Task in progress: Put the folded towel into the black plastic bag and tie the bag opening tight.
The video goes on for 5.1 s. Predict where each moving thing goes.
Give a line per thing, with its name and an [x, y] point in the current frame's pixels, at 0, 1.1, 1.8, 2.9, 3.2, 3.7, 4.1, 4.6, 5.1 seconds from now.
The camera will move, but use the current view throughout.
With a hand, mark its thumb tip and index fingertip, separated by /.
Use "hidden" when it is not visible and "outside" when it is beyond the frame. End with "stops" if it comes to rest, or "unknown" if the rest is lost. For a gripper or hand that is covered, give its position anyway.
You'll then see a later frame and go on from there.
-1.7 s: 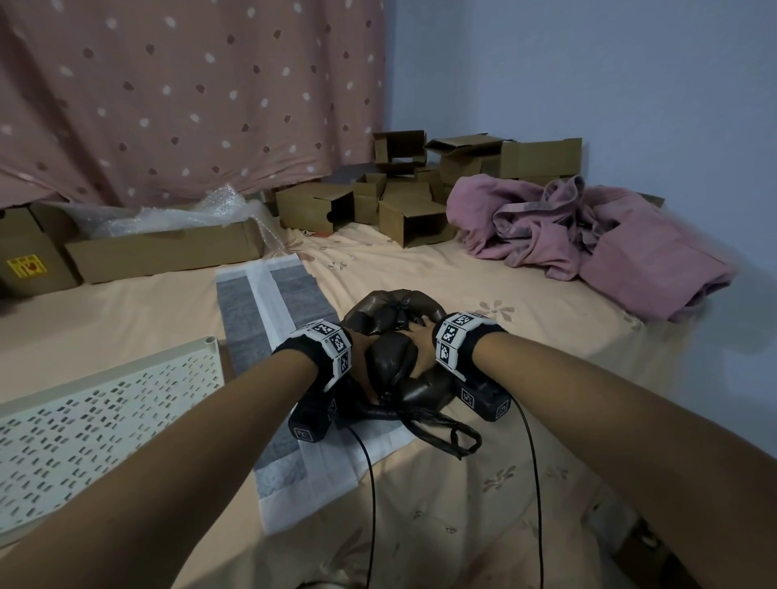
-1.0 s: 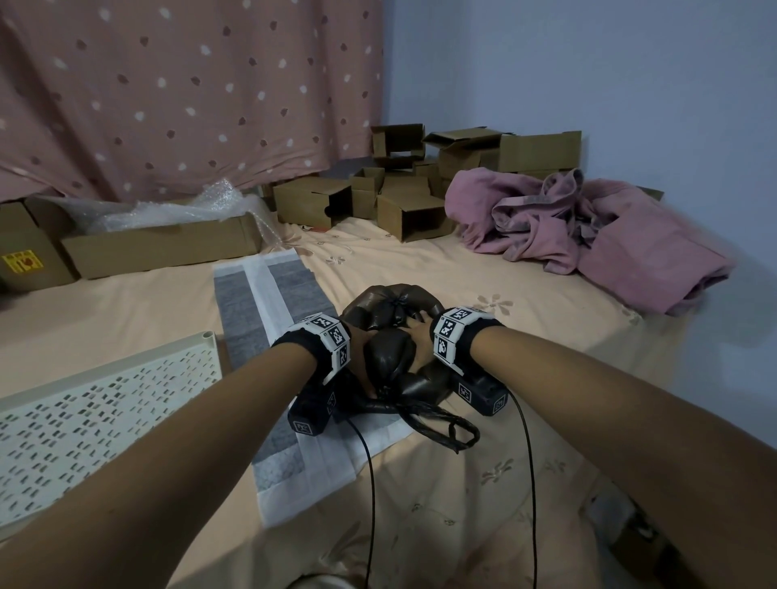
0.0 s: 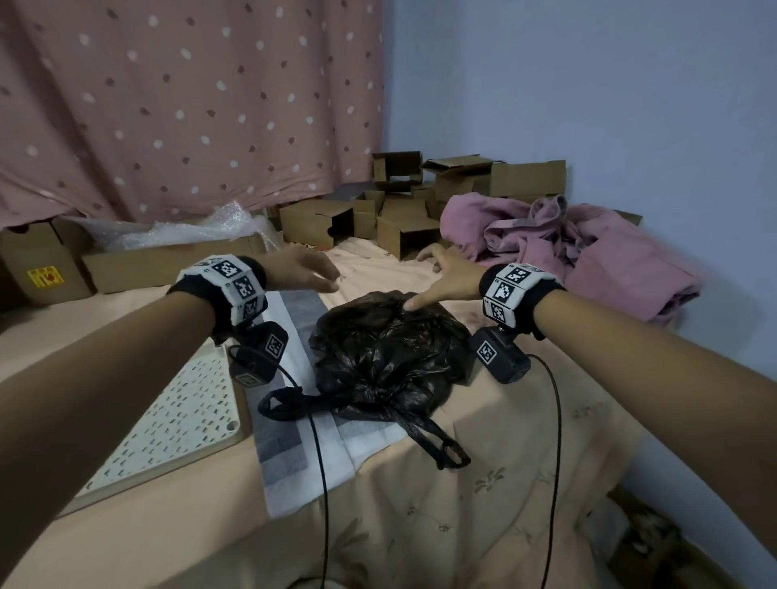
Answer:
black plastic bag: [388, 355] [388, 363] [380, 337] [390, 345] [389, 346] [387, 347] [387, 346] [397, 340] [428, 295]
left hand: [340, 289]/[341, 276] [368, 385]/[374, 331] [358, 353]/[359, 303] [369, 382]/[387, 312] [369, 391]/[391, 328] [352, 380]/[357, 334] [352, 355]/[348, 331] [380, 343]/[382, 331] [413, 300]/[414, 283]
right hand: [403, 306]/[416, 261] [400, 378]/[385, 333] [395, 340]/[392, 288] [411, 375]/[387, 308] [407, 373]/[393, 316] [416, 371]/[406, 321] [414, 354]/[415, 319] [411, 342]/[412, 318] [443, 287]/[439, 264]

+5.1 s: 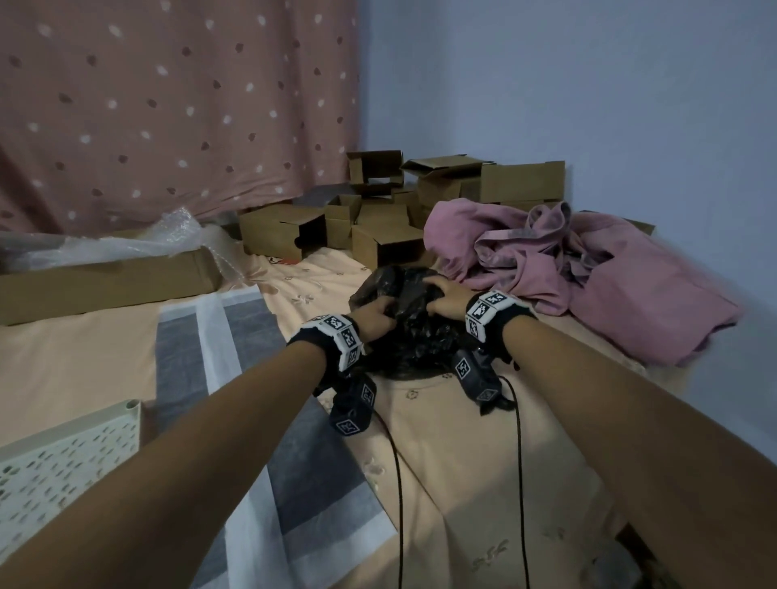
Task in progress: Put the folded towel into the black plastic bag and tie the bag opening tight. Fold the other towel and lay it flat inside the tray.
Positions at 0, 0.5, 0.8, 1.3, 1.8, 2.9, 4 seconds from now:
gray and white towel: [237, 376] [237, 376] [237, 376] [237, 376] [250, 411] [268, 393] [262, 399]
left hand: [391, 331]/[393, 308] [364, 322]/[373, 307] [288, 364]/[291, 331] outside/[218, 561] outside/[227, 563] [159, 441]/[166, 440] [181, 445]/[170, 439]
right hand: [428, 314]/[423, 285] [440, 309]/[430, 286] [373, 361]/[362, 315] outside/[301, 486] [368, 582]/[317, 499] [312, 396]/[314, 393] [282, 415]/[285, 398]

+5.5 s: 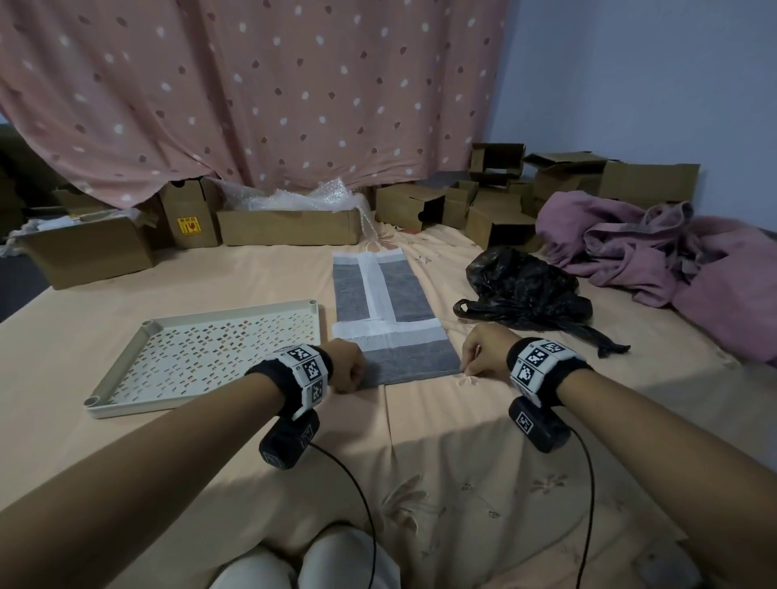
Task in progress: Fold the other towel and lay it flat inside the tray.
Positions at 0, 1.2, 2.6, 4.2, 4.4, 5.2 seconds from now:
gray and white towel: [386, 318] [386, 319] [384, 317] [391, 357] [389, 348] [397, 355]
left hand: [344, 382]/[350, 384] [351, 390]/[327, 388] [354, 386]/[338, 388] unknown
right hand: [469, 375]/[466, 376] [449, 372]/[489, 373] [456, 360]/[452, 368] [411, 286]/[418, 274] [404, 274]/[411, 274] [434, 285]/[422, 285]

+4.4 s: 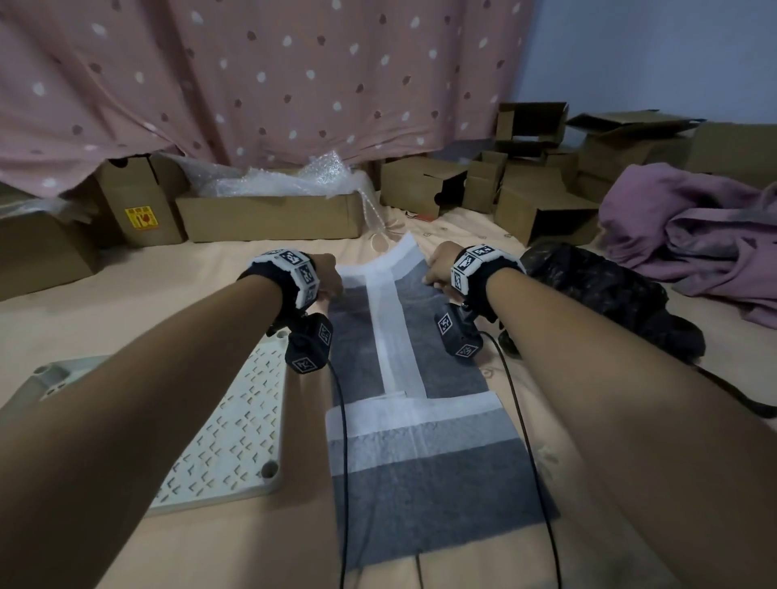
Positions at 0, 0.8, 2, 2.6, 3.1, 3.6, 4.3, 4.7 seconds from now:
gray and white towel: [407, 389] [419, 404] [418, 406] [419, 405] [410, 406] [407, 403] [438, 357] [449, 458]
left hand: [336, 297]/[327, 294] [292, 322]/[340, 330] [333, 327]/[334, 329] [337, 317]/[334, 321] [320, 309]/[343, 306] [314, 300]/[332, 304] [313, 265]/[304, 272] [330, 372]/[325, 392]
right hand: [424, 284]/[433, 283] [468, 301]/[450, 301] [441, 326]/[422, 305] [437, 327]/[432, 304] [445, 553]/[422, 474] [459, 493]/[420, 457] [555, 335]/[540, 337] [576, 422]/[568, 433]

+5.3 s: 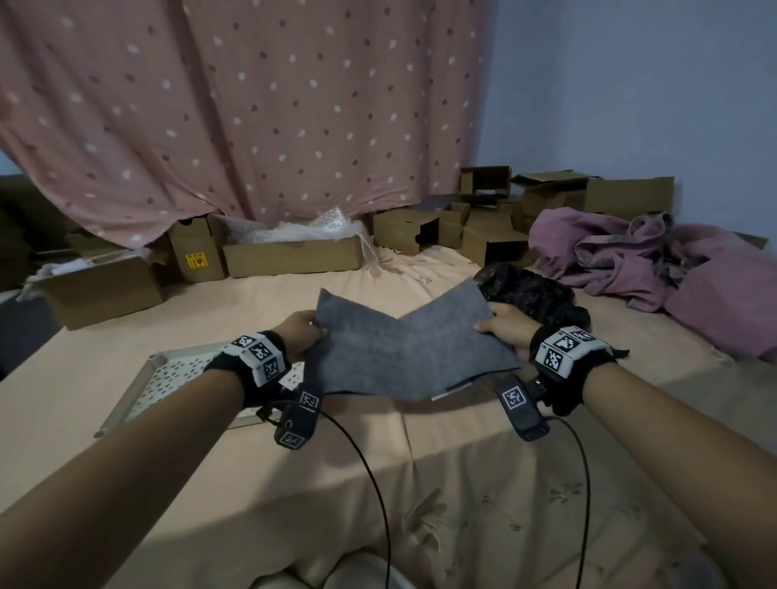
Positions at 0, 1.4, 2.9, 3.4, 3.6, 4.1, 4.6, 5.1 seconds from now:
gray and white towel: [407, 350] [230, 381] [316, 384] stops
white perforated tray: [194, 383] [194, 383] [315, 388] stops
left hand: [320, 337]/[329, 329] [149, 366]/[144, 374] [223, 409]/[217, 408] [218, 383]/[207, 385] [211, 427]/[223, 430] [215, 446]/[224, 445] [209, 447]/[220, 450] [239, 415]/[248, 362]
right hand: [477, 328]/[468, 321] [301, 350]/[310, 345] [402, 372]/[414, 354] [398, 345]/[407, 340] [416, 390]/[408, 392] [421, 405]/[409, 412] [419, 406]/[411, 414] [385, 399]/[387, 359]

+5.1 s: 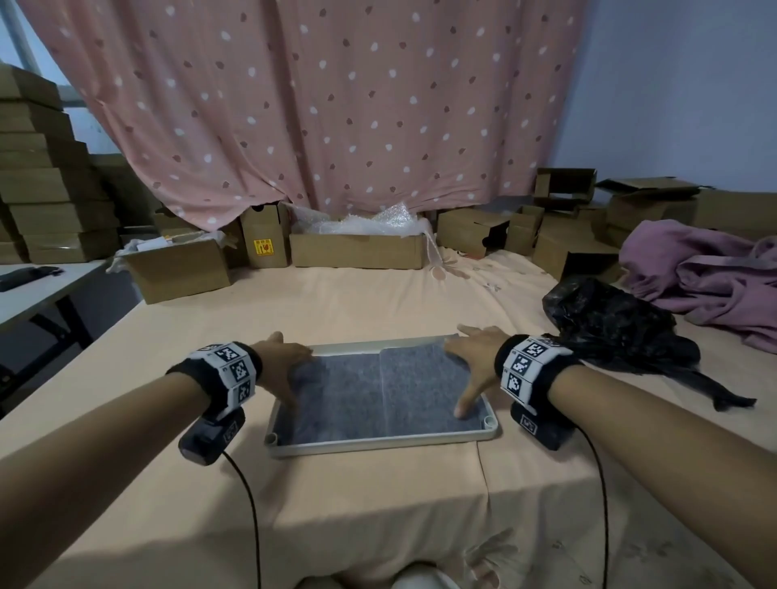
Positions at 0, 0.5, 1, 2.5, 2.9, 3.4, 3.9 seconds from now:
left hand: [303, 414]/[313, 358] [287, 416]/[303, 360] [291, 435]/[312, 371] [293, 442]/[317, 363] [277, 435]/[283, 444] [274, 445]/[277, 451] [302, 414]/[298, 372]
right hand: [458, 419]/[458, 373] [459, 428]/[451, 353] [447, 420]/[452, 361] [455, 386]/[440, 353] [479, 424]/[476, 424] [501, 435]/[504, 436] [473, 415]/[480, 378]

